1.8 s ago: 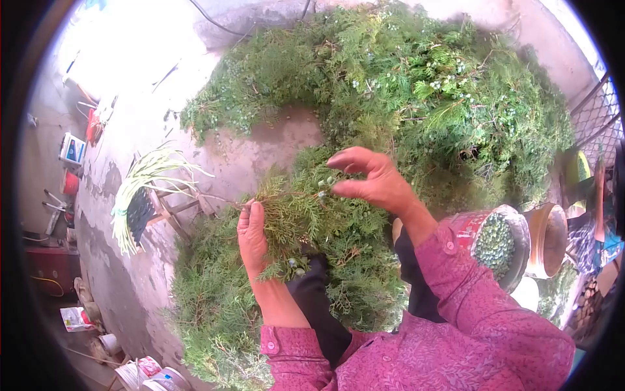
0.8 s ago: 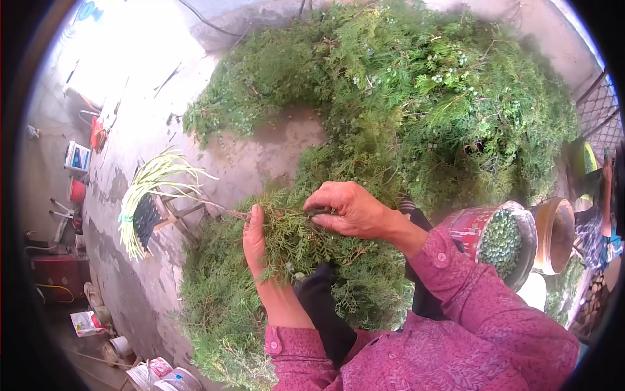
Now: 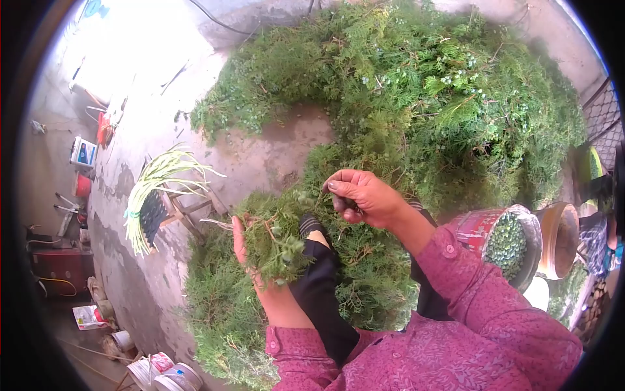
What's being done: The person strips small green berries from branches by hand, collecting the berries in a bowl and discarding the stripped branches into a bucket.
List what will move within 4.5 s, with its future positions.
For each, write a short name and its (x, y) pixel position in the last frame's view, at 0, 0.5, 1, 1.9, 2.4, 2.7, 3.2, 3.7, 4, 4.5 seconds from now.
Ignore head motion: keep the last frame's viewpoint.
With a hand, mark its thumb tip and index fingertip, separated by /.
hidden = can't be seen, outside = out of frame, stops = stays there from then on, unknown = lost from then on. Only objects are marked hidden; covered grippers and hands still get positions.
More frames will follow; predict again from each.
cypress branch with a long pale stem: (270, 233) (283, 230) (286, 231) (292, 231) (273, 229) (291, 225) (281, 226) (295, 230) (276, 227) (282, 224)
handful of green berries: hidden hidden hidden hidden (356, 208) (348, 228) (355, 221) (345, 226) (339, 229) (339, 229)
left hand: (233, 219)/(248, 217) (243, 212)/(260, 207) (250, 212)/(268, 205) (255, 207)/(269, 203) (239, 216)/(256, 213) (256, 207)/(273, 203) (249, 209)/(265, 206) (257, 204)/(271, 202) (241, 212)/(255, 207) (246, 208)/(261, 202)
right hand: (333, 186)/(328, 190) (316, 211)/(306, 192) (321, 219)/(305, 201) (323, 213)/(321, 213) (347, 190)/(343, 196) (327, 209)/(318, 211) (338, 210)/(327, 212) (314, 214)/(308, 217) (324, 218)/(317, 221) (323, 208)/(315, 210)

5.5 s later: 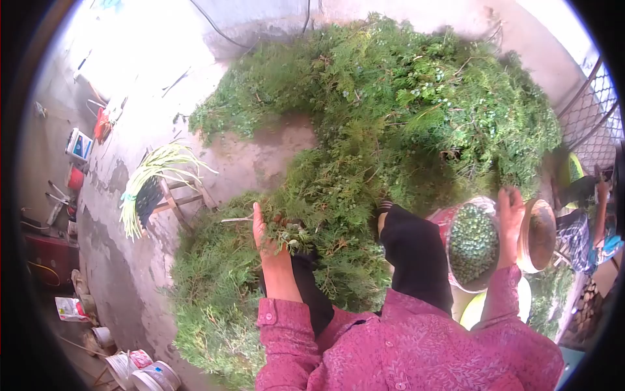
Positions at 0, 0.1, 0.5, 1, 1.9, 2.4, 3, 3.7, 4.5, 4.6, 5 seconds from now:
cypress branch with a long pale stem: (288, 221) (297, 228) (329, 265) (353, 283) (348, 303) (329, 312) (352, 312) (362, 306) (317, 293) (317, 291) (302, 288)
left hand: (254, 204)/(266, 199) (260, 209)/(273, 203) (287, 242)/(305, 232) (307, 272)/(337, 260) (357, 315)/(352, 297) (331, 328)/(314, 307) (342, 322)/(331, 308) (357, 324)/(343, 299) (319, 301)/(322, 291) (318, 301)/(322, 289) (301, 294)/(305, 281)
right hand: (496, 195)/(498, 190) (494, 221)/(499, 213) (461, 253)/(456, 246) (383, 274)/(367, 265) (415, 319)/(404, 306) (436, 276)/(430, 272) (386, 329)/(374, 292) (394, 324)/(389, 319) (382, 326)/(375, 328) (381, 326)/(375, 326) (393, 322)/(381, 317)

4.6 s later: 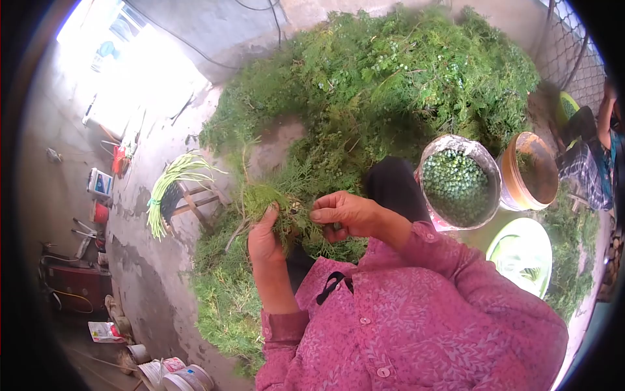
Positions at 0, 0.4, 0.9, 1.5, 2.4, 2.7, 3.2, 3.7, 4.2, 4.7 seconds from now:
cypress branch with a long pale stem: (270, 198) (262, 200) (281, 199) (283, 195) (290, 196) (301, 197) (186, 293) hidden hidden hidden
left hand: (271, 204)/(276, 199) (259, 202)/(265, 196) (275, 202)/(283, 196) (281, 202)/(272, 193) (289, 204)/(289, 198) (295, 205)/(290, 195) (196, 273)/(202, 266) (209, 215)/(219, 208) (251, 151)/(259, 150) (240, 144)/(248, 141)
right hand: (314, 214)/(315, 221) (332, 218)/(323, 217) (316, 216)/(309, 213) (311, 210)/(310, 215) (313, 215)/(309, 213) (320, 213)/(320, 216) (468, 154)/(470, 144) (409, 146)/(412, 142) (341, 140)/(344, 133) (344, 150)/(345, 148)

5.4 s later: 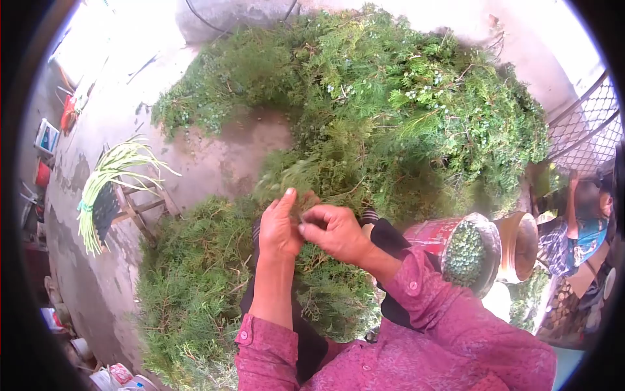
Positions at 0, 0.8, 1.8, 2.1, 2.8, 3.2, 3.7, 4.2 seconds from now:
small cypress sprig with berries: (291, 186) (295, 181) (297, 186) (306, 192) (307, 194) (307, 204) (313, 209) (292, 195)
handful of green berries: hidden hidden (371, 134) (352, 151) (339, 160) (331, 166) (340, 160) (349, 153)
left hand: (291, 188)/(297, 189) (310, 205)/(307, 199) (301, 207)/(301, 211) (307, 210)/(305, 212) (309, 211)/(307, 210) (301, 228)/(301, 220) (313, 226)/(312, 220) (291, 209)/(292, 211)
right hand: (303, 227)/(303, 224) (325, 152)/(310, 157) (363, 123)/(363, 130) (346, 130)/(341, 132) (299, 177)/(303, 165) (330, 143)/(320, 146) (305, 174)/(298, 180) (347, 135)/(346, 135)

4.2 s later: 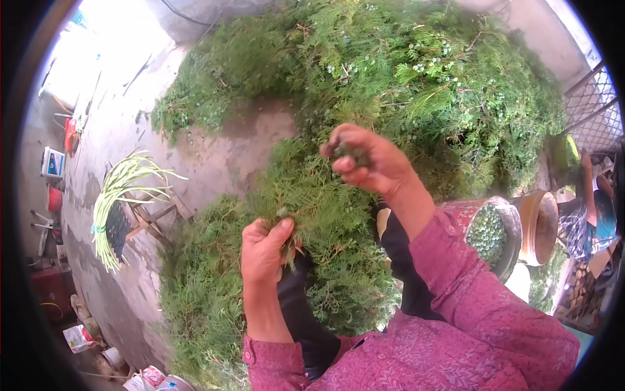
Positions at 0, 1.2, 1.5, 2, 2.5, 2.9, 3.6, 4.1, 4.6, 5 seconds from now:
small cypress sprig with berries: (291, 207) (238, 211) hidden hidden hidden hidden hidden hidden hidden hidden
bushy forked cypress branch with berries: hidden hidden hidden hidden hidden (349, 179) (315, 146) (251, 191) (275, 188) (277, 193)
handful of green berries: (351, 154) (317, 169) (332, 154) hidden hidden hidden hidden hidden hidden hidden
left hand: (291, 223)/(293, 223) (239, 230)/(235, 224) (221, 238)/(189, 231) (261, 215)/(233, 202) (295, 211)/(269, 192) (274, 205)/(250, 188) (294, 205)/(276, 188) (250, 197)/(245, 194) (278, 197)/(270, 193) (270, 204)/(265, 203)
right hand: (346, 134)/(345, 134) (304, 164)/(303, 163) (323, 141)/(323, 141) (511, 213)/(516, 204) (397, 184)/(401, 175) (365, 185)/(361, 179) (328, 197)/(329, 195) (287, 253)/(292, 243) (306, 185)/(313, 165) (353, 124)/(350, 126)

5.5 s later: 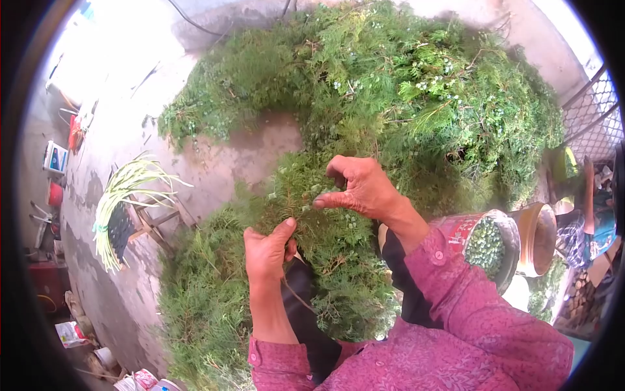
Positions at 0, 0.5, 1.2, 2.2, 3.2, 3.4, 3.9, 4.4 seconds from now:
bushy forked cypress branch with berries: (290, 203) (293, 208) (301, 213) (296, 226) (301, 231) (303, 231) (310, 236) (315, 234)
handful of green berries: hidden hidden hidden (343, 182) (363, 163) (350, 182) (350, 185) (350, 189)
left hand: (293, 217)/(286, 218) (295, 220)/(288, 218) (294, 230)/(285, 217) (294, 241)/(281, 225) (297, 247)/(285, 235) (298, 248)/(287, 238) (304, 250)/(292, 239) (308, 250)/(298, 238)
right hand: (320, 201)/(335, 176) (313, 229)/(318, 183) (344, 153)/(343, 155) (340, 176)/(332, 171) (348, 157)/(342, 162) (340, 164)/(327, 168) (357, 144)/(356, 147) (333, 204)/(328, 196)

